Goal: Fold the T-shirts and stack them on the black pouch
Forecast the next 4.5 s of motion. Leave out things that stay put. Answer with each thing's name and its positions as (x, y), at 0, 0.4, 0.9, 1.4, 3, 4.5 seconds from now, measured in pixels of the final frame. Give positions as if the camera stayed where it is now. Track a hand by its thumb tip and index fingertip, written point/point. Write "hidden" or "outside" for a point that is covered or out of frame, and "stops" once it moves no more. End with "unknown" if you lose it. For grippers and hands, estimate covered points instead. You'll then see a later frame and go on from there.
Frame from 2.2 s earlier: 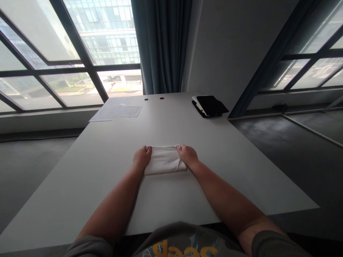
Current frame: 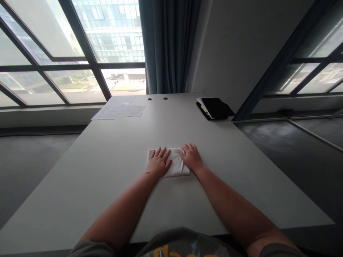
folded white T-shirt: (169, 162) (170, 166) (170, 175) (167, 171) (187, 150) (217, 107)
left hand: (171, 161)/(170, 151) (166, 161)/(164, 153) (169, 159)/(171, 157) (164, 154)/(166, 153) (161, 157)/(161, 149) (159, 159)/(161, 150)
right hand: (180, 151)/(180, 147) (179, 153)/(180, 151) (179, 155)/(178, 150) (181, 161)/(173, 150) (196, 143)/(184, 128) (216, 116)/(226, 112)

